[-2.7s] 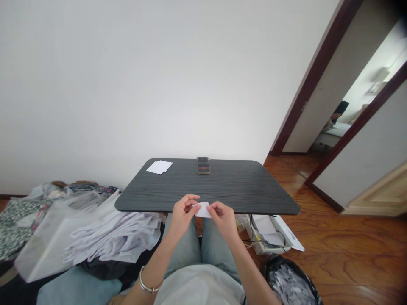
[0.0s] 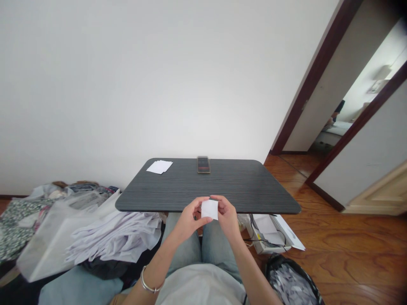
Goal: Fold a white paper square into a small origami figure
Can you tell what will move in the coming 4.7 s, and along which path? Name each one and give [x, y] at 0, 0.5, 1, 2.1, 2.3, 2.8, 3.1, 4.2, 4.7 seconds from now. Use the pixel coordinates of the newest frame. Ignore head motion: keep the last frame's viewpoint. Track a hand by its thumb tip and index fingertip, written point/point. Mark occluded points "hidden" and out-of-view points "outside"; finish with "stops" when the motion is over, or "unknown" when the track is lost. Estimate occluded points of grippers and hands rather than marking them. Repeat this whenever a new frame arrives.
left hand: [212, 220]/[210, 201] [208, 219]/[206, 198] [206, 212]/[207, 202] [213, 208]/[213, 204] [212, 209]/[212, 204] [208, 211]/[212, 202] [209, 211]/[212, 202] [208, 213]/[211, 201] [204, 206]/[206, 202]
right hand: [212, 210]/[210, 199] [210, 212]/[209, 201] [213, 211]/[211, 207] [217, 208]/[217, 209] [218, 210]/[217, 209] [220, 211]/[217, 207] [219, 211]/[216, 209] [216, 210]/[219, 204] [210, 211]/[213, 203]

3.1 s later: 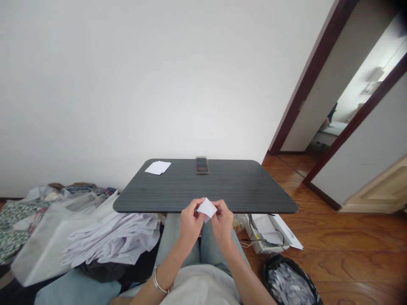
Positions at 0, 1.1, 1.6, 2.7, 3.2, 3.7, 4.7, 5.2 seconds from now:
folded white origami paper: [207, 208] [205, 209] [202, 207] [202, 204] stops
left hand: [203, 210]/[205, 201] [201, 211]/[205, 200] [198, 205]/[200, 201] [196, 206]/[199, 198] [193, 208]/[202, 204] [193, 208]/[202, 208] [196, 204]/[198, 198] [195, 203]/[198, 197]
right hand: [213, 210]/[209, 207] [210, 208]/[213, 203] [204, 210]/[207, 202] [210, 208]/[206, 204] stops

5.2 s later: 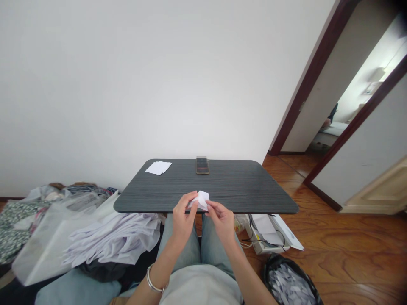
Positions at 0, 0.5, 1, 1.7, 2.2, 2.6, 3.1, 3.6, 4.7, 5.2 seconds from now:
left hand: [196, 202]/[199, 195] [195, 204]/[200, 198] [195, 210]/[203, 206] [199, 204]/[201, 199] [196, 207]/[200, 199] [193, 207]/[201, 204] [197, 205]/[200, 202] [198, 203]/[201, 200] [207, 213]/[206, 200] [205, 213]/[205, 199]

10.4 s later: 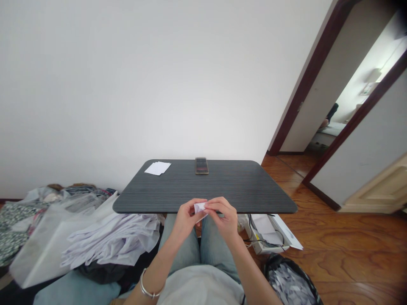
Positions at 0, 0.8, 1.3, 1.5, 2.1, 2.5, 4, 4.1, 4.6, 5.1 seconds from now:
folded white origami paper: [200, 208] [201, 208] [202, 209] [200, 207] [206, 203] [207, 200] [204, 209] stops
left hand: [209, 211]/[208, 203] [207, 207]/[206, 202] [206, 206]/[206, 202] [205, 207]/[205, 201] [201, 207]/[207, 201] [203, 213]/[209, 211] [202, 205]/[200, 199] [202, 205]/[200, 199] [199, 204]/[199, 198] [203, 205]/[202, 210]
right hand: [207, 209]/[204, 210] [210, 207]/[205, 205] [211, 206]/[206, 206] [209, 206]/[208, 201] [212, 202]/[212, 203] [214, 203]/[214, 203] [207, 204]/[207, 203] [207, 205]/[207, 203] [205, 205]/[204, 206] [206, 204]/[205, 208]

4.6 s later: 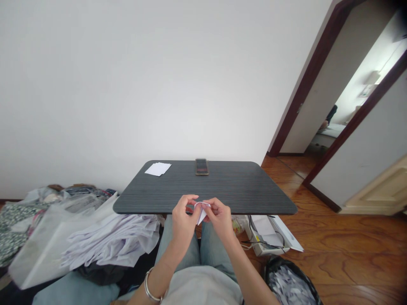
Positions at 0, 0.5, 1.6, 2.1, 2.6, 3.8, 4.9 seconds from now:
folded white origami paper: [203, 211] [205, 210] [202, 217] [197, 212] [197, 206] stops
left hand: [198, 205]/[197, 199] [202, 205]/[201, 210] [200, 217]/[203, 208] [197, 212]/[200, 204] [195, 206]/[196, 201] [194, 209]/[196, 199] [194, 210]/[195, 200]
right hand: [203, 205]/[203, 206] [205, 205]/[204, 209] [198, 213]/[198, 210] [199, 213]/[197, 203] [200, 211]/[204, 198] [193, 217]/[196, 218] [195, 217]/[198, 218]

